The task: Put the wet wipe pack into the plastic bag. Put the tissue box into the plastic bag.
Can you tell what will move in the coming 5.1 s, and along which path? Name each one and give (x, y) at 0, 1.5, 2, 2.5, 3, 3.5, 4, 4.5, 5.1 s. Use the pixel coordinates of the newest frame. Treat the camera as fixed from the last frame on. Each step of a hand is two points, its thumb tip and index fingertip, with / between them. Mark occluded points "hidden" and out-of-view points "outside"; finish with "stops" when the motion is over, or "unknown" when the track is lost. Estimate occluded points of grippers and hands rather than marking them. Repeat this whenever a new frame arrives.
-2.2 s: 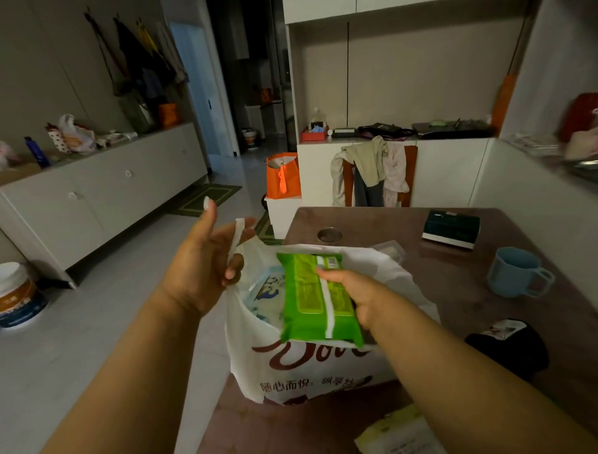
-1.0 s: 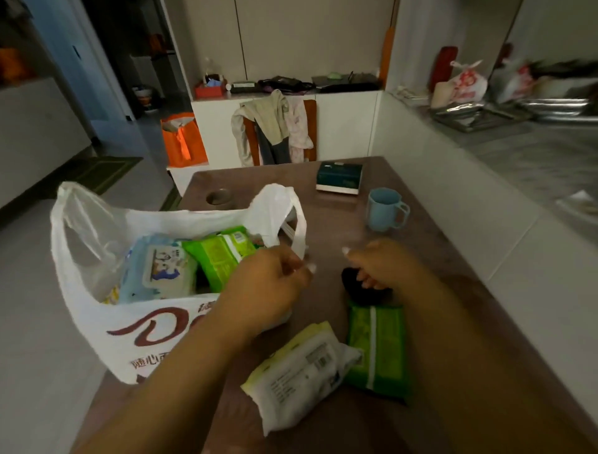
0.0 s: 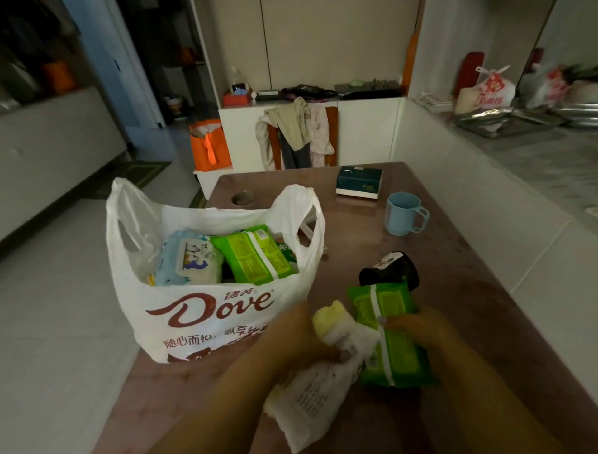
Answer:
white Dove plastic bag: (215, 290) (235, 302) (238, 299) (242, 300) (239, 310) stops
green wet wipe pack: (389, 334) (164, 261) (159, 249) (171, 256) (182, 253) stops
white and yellow wipe pack: (322, 374) (240, 271) stops
dark green tissue box: (360, 182) (360, 182) (360, 182) (360, 182) (360, 182) (360, 182) (356, 178) (355, 193) (308, 135)
left hand: (348, 356)/(323, 320) (94, 169)/(124, 195) (87, 157)/(124, 194) (89, 142)/(122, 178) (189, 101)/(175, 148) (293, 128)/(280, 145) (307, 155)/(299, 163) (271, 180)/(266, 175) (257, 127)/(249, 129)
right hand: (378, 323)/(387, 318) (178, 229)/(190, 213) (156, 244)/(157, 226) (189, 255)/(193, 232) (219, 158)/(224, 177) (338, 158)/(340, 170) (341, 167)/(347, 163) (349, 198)/(361, 177) (301, 127)/(301, 131)

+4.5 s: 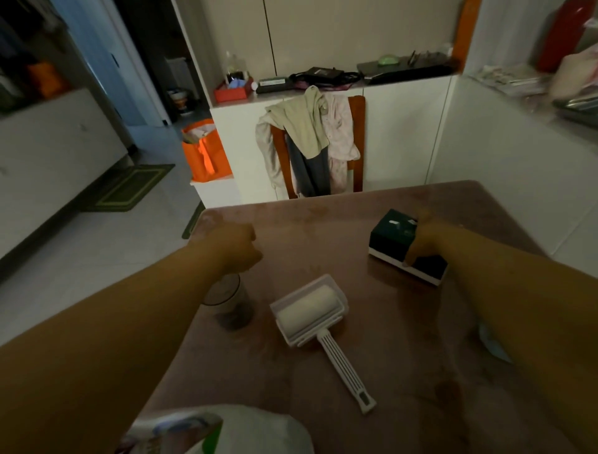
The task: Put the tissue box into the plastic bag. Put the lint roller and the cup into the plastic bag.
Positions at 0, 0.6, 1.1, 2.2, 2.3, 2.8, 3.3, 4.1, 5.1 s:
white Dove plastic bag: (229, 433) (229, 433) (229, 433) outside outside outside outside outside (297, 427)
dark green tissue box: (407, 245) (332, 203) outside outside outside outside outside stops
left hand: (263, 253)/(255, 239) (196, 202)/(188, 196) unknown
right hand: (403, 268)/(419, 223) (314, 211)/(313, 197) unknown

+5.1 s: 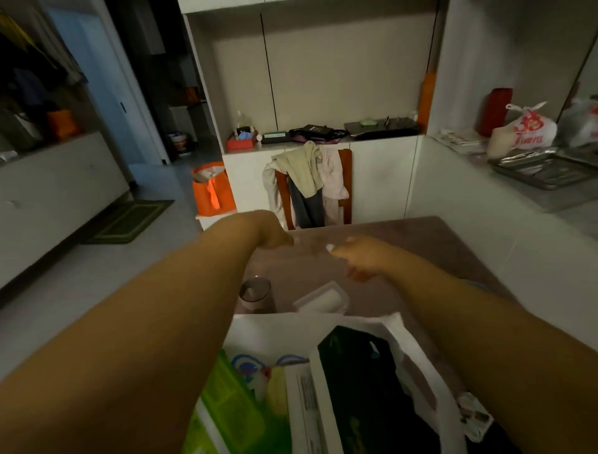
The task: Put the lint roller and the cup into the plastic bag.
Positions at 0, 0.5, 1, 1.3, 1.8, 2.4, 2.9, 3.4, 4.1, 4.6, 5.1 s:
white Dove plastic bag: (318, 374) (318, 374) (318, 374) (318, 374) (318, 374) (318, 374) (318, 374) (278, 444) (286, 448) (322, 398) (331, 412)
white lint roller: (323, 301) (321, 308) (325, 304) (338, 253) (322, 259) (259, 434) outside outside outside stops
clear gray cup: (256, 296) (268, 305) (265, 304) (269, 265) (260, 372) (336, 350) stops
left hand: (294, 240)/(273, 237) (286, 292)/(272, 272) (269, 311)/(262, 286) (279, 263)/(262, 240) (266, 371)/(225, 314) (117, 386)/(27, 394) (122, 376)/(138, 386) (170, 361)/(169, 371) (101, 331)/(146, 344) (119, 216)/(167, 245) (228, 283)/(240, 305)
right hand: (326, 242)/(339, 246) (328, 319)/(342, 329) (336, 319)/(338, 318) (345, 263)/(346, 272) (319, 204)/(312, 248) (282, 382)/(267, 382) (290, 412)/(290, 405) (287, 419)/(281, 406) (353, 371)/(361, 312) (510, 180)/(501, 165) (511, 231)/(483, 247)

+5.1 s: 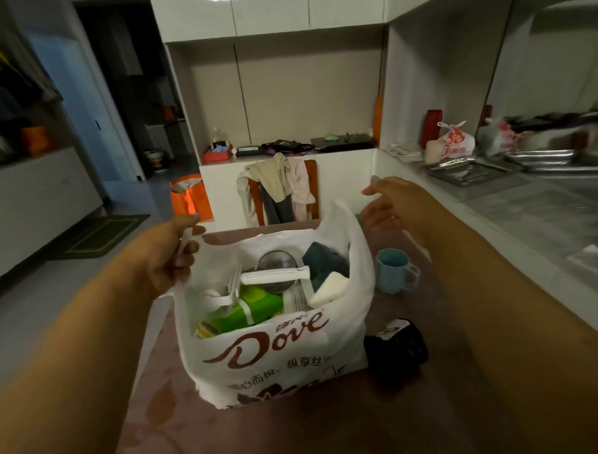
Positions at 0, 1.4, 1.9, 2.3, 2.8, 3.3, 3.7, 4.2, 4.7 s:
white Dove plastic bag: (278, 328) (272, 335) (259, 343) (263, 342) (286, 335) stops
light blue mug: (393, 271) (241, 271) (221, 298) (209, 313) (225, 347) stops
black trash bag roll: (396, 349) (396, 349) (396, 349) (396, 349) (396, 349) (392, 356) (391, 339) (388, 346) (377, 233)
left hand: (201, 216)/(209, 230) (167, 216)/(198, 243) (139, 224)/(180, 242) (129, 217)/(168, 238) (225, 186)/(224, 197) (279, 200)/(282, 206) (258, 198)/(266, 206) (258, 215)/(263, 220) (245, 216)/(251, 220)
right hand: (369, 182)/(362, 197) (242, 249)/(249, 249) (210, 285)/(225, 283) (190, 320)/(222, 347) (391, 224)/(384, 238) (369, 324)/(380, 313) (392, 298)/(403, 289) (381, 366)/(393, 330) (376, 231)/(387, 219)

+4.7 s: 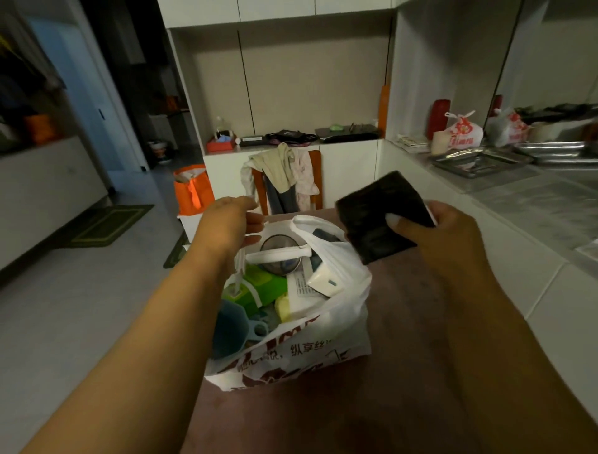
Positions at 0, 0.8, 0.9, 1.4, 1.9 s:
white Dove plastic bag: (288, 318) (271, 334) (270, 331) (286, 285) (330, 276)
black trash bag roll: (385, 217) (273, 288) stops
left hand: (251, 200)/(258, 205) (208, 276)/(189, 272) (198, 279)/(190, 279) (216, 167)/(220, 172) (272, 185)/(272, 182)
right hand: (383, 215)/(395, 203) (273, 267)/(318, 199) (274, 264)/(303, 207) (356, 129)/(366, 131) (376, 149)/(376, 162)

